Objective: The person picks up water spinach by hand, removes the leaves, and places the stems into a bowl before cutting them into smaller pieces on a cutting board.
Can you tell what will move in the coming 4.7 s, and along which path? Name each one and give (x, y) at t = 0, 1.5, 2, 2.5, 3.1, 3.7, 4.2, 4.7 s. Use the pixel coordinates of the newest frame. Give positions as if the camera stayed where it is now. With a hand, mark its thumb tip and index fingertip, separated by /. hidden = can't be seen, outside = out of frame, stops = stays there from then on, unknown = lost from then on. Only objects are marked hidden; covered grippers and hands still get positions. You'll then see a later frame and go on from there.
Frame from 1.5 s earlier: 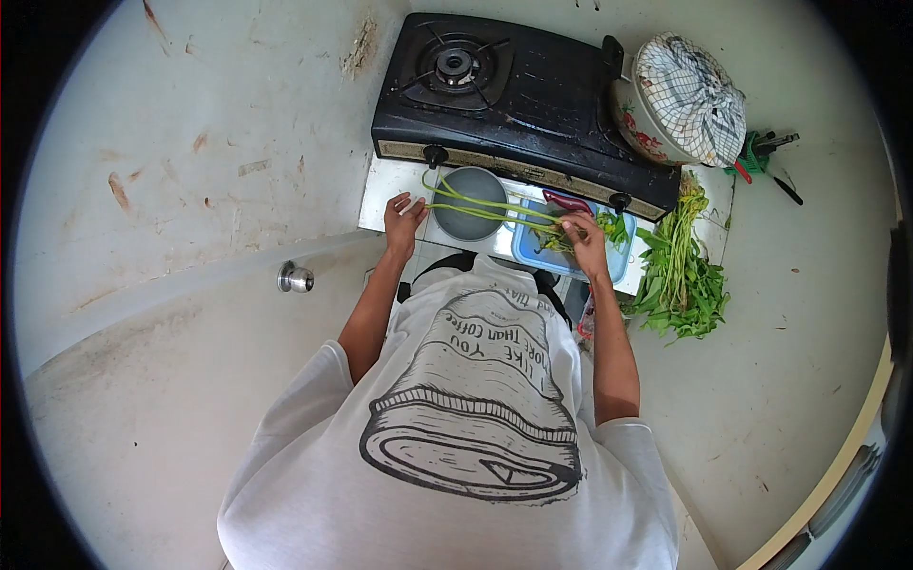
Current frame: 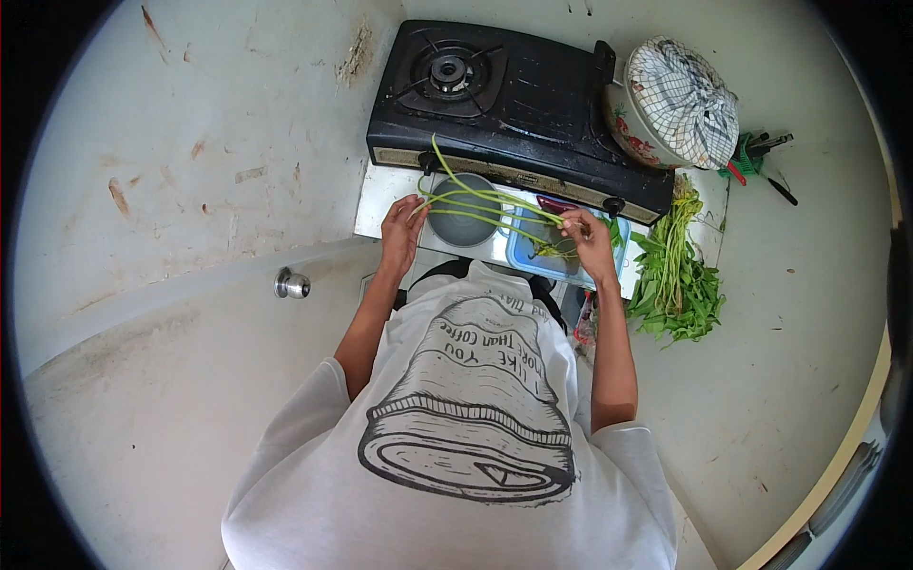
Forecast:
bunch of leafless water spinach stems: (495, 207) (610, 199) (579, 228) (522, 280) (432, 284) (411, 297) (419, 287) (438, 266)
left hand: (408, 200)/(414, 196) (629, 215)/(626, 201) (602, 233)/(602, 238) (597, 288)/(594, 275) (489, 265)/(489, 266) (465, 260)/(462, 264) (475, 255)/(473, 255) (504, 245)/(502, 242)
right hand: (564, 222)/(561, 219) (646, 269)/(637, 259) (640, 279)/(632, 271) (601, 282)/(593, 276) (567, 249)/(571, 234) (524, 208)/(526, 199) (570, 224)/(566, 203) (587, 244)/(585, 216)

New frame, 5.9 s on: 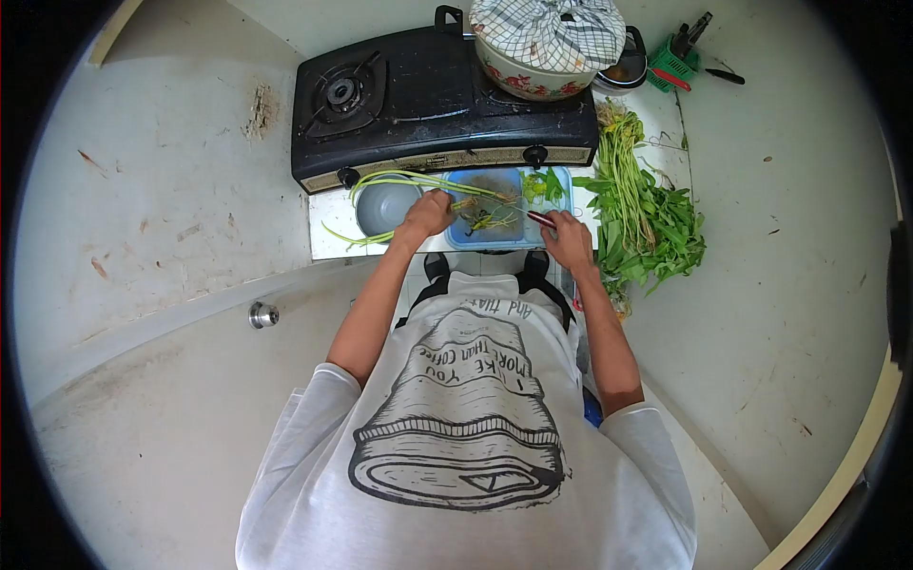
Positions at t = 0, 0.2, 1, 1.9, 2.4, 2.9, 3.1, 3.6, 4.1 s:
red-handled knife: (528, 214) (531, 198) (567, 226) (551, 228) (534, 215) (524, 220) (524, 216) (515, 222) (515, 226)
bunch of leafless water spinach stems: (397, 231) (396, 214) (421, 178) (426, 183) stops
left hand: (447, 213)/(447, 209) (441, 205)/(443, 202) (482, 182)/(490, 176) (489, 190)/(498, 179) (489, 192)/(497, 178) (487, 191)/(495, 185) stops
right hand: (546, 229)/(550, 218) (550, 213)/(555, 201) (564, 246)/(566, 247) (548, 248)/(551, 248) (529, 238)/(538, 236) (520, 247)/(530, 241) (517, 246)/(530, 238) (512, 249)/(525, 240) (511, 253)/(524, 245)

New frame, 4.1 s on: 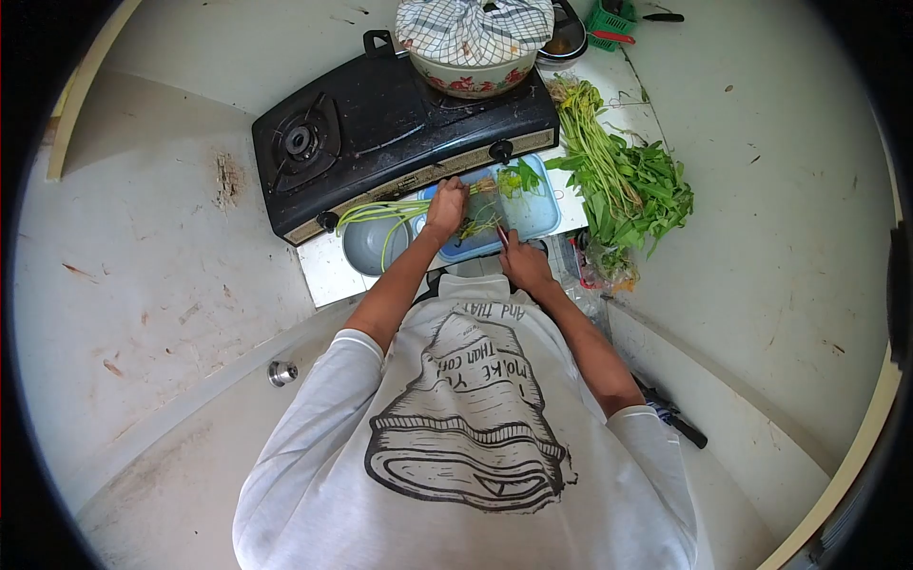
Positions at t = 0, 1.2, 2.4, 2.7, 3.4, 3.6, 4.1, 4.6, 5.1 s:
red-handled knife: (498, 227) (485, 220) (488, 224) (485, 226) (484, 222) (490, 228) (495, 225) (521, 224) (548, 240)
left hand: (465, 194)/(467, 193) (462, 204)/(466, 195) (460, 200)/(464, 198) (462, 202)/(464, 198) (461, 201)/(465, 196) (462, 201)/(465, 196) (453, 203)/(460, 194) (471, 196)/(471, 179) (484, 195)/(487, 175)
right hand: (503, 253)/(514, 241) (487, 242)/(500, 234) (490, 246)/(503, 237) (490, 249)/(498, 240) (484, 242)/(495, 234) (492, 249)/(503, 242) (498, 248)/(508, 240) (528, 245)/(533, 244) (548, 260)/(552, 262)

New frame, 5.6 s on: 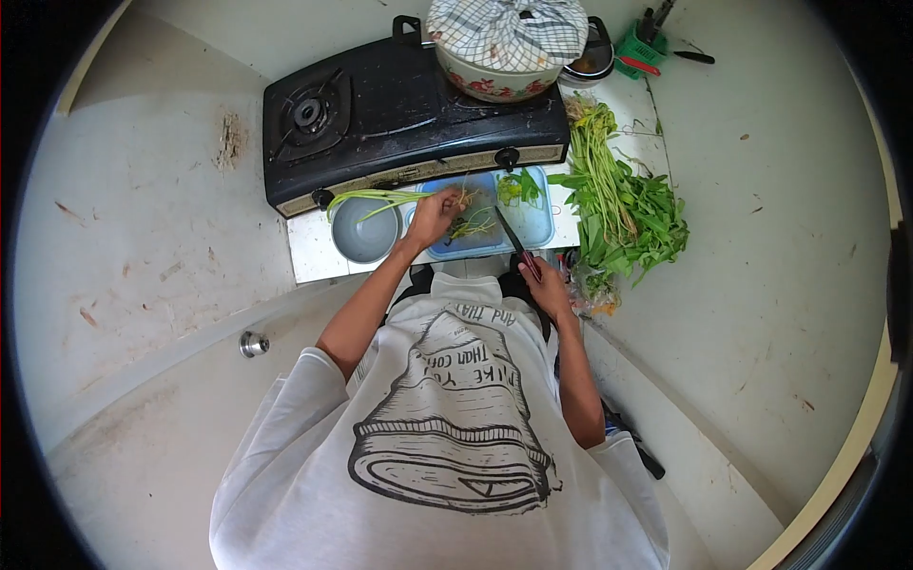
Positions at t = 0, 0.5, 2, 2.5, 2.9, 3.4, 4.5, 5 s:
red-handled knife: (522, 249) (518, 242) (472, 256) (458, 256) (449, 288) (487, 319) (595, 336) (616, 335)
clump of root and stem trimmings: (468, 225) (468, 225) (458, 227) (439, 230) (440, 257) (482, 285) (592, 317) (620, 304)
left hand: (464, 209)/(461, 196) (435, 238)/(429, 226) (448, 243)/(452, 215) (432, 246)/(431, 221) (429, 271)/(430, 256) (473, 296)/(477, 285) (601, 325)/(609, 316) (625, 311)/(631, 307)
right hand: (522, 266)/(528, 264) (518, 257)/(522, 257) (468, 264)/(474, 266) (455, 265)/(465, 278) (443, 296)/(449, 311) (482, 325)/(481, 338) (591, 337)/(581, 348) (612, 337)/(600, 346)

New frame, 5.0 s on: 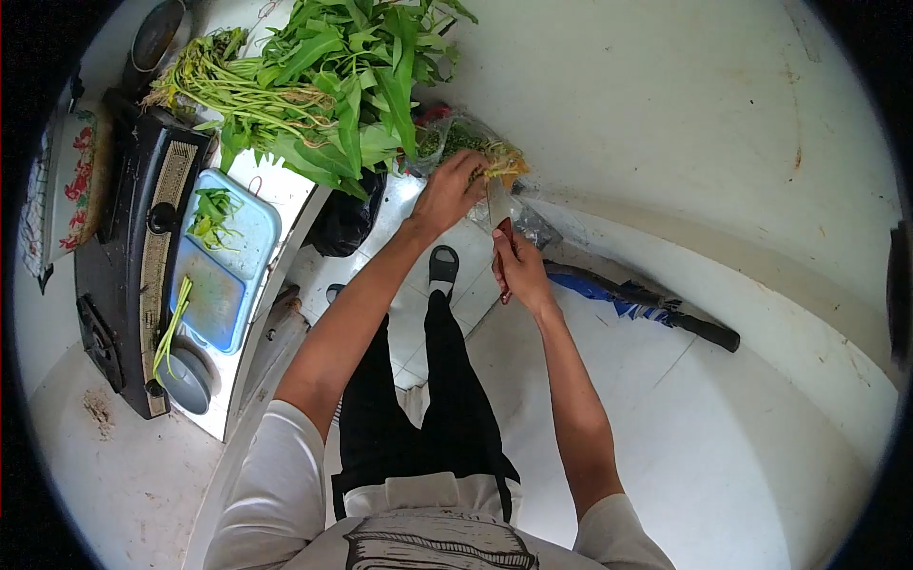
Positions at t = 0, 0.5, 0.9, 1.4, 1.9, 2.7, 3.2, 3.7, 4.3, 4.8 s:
red-handled knife: (502, 222) (515, 236) (470, 246) (328, 334) (234, 372) (199, 333) (174, 285) (137, 291) (143, 273) (175, 267)
bunch of leafless water spinach stems: (170, 329) (170, 329) (170, 329) (170, 329) (170, 329) (170, 329) (173, 335) (159, 355) (180, 351) (224, 348)
clump of root and stem trimmings: (494, 165) (470, 148) (470, 148) hidden hidden hidden hidden hidden hidden hidden
left hand: (482, 179)/(484, 165) (456, 167)/(456, 156) (418, 229)/(426, 222) (283, 338)/(288, 324) (197, 400)/(202, 388) (168, 382)/(158, 376) (169, 354)/(158, 341) (149, 379)/(142, 368) (162, 386)/(158, 370) (203, 369)/(221, 370)
right hand: (496, 231)/(496, 256) (512, 243)/(511, 267) (470, 255)/(469, 281) (326, 349)/(346, 356) (238, 388)/(257, 385) (204, 351)/(218, 331) (180, 298)/(193, 280) (142, 314)/(161, 305) (159, 308)/(166, 296) (195, 292)/(193, 286)

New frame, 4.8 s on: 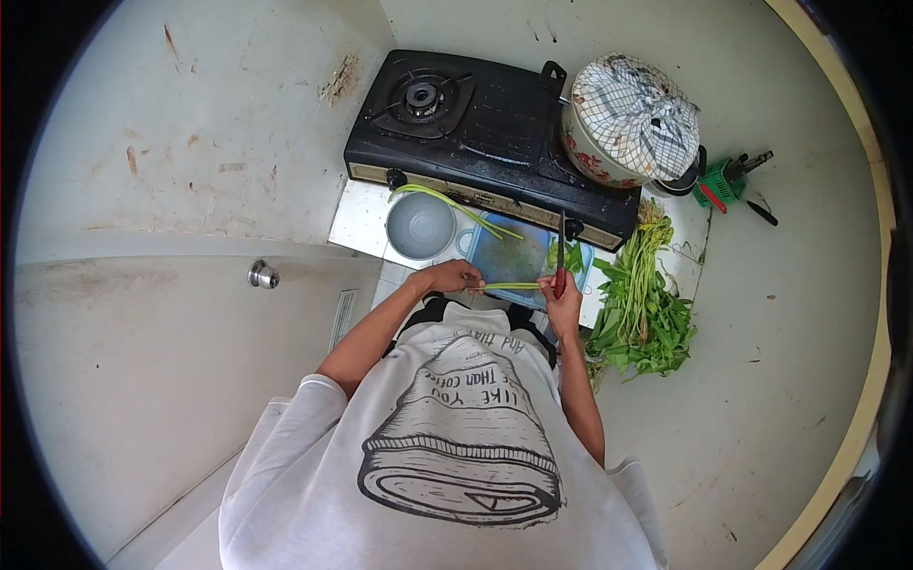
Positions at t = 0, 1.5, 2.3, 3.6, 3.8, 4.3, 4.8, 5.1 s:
red-handled knife: (561, 266) (579, 275) (468, 226) (411, 223) (395, 225) (397, 233) stops
bunch of leafless water spinach stems: (482, 284) (497, 268) (452, 209) (452, 209) (452, 209) (452, 209) (453, 208) (458, 198)
left hand: (483, 284)/(478, 293) (496, 266)/(498, 260) (391, 239)/(381, 221) (376, 224)/(377, 219) (384, 226)/(390, 228) (365, 224)/(370, 230) stops
right hand: (544, 282)/(552, 285) (567, 285)/(571, 284) (454, 242)/(462, 233) (402, 234)/(411, 234) (399, 242)/(406, 232) (437, 216)/(444, 207) (456, 218)/(459, 211) (474, 211)/(474, 200)

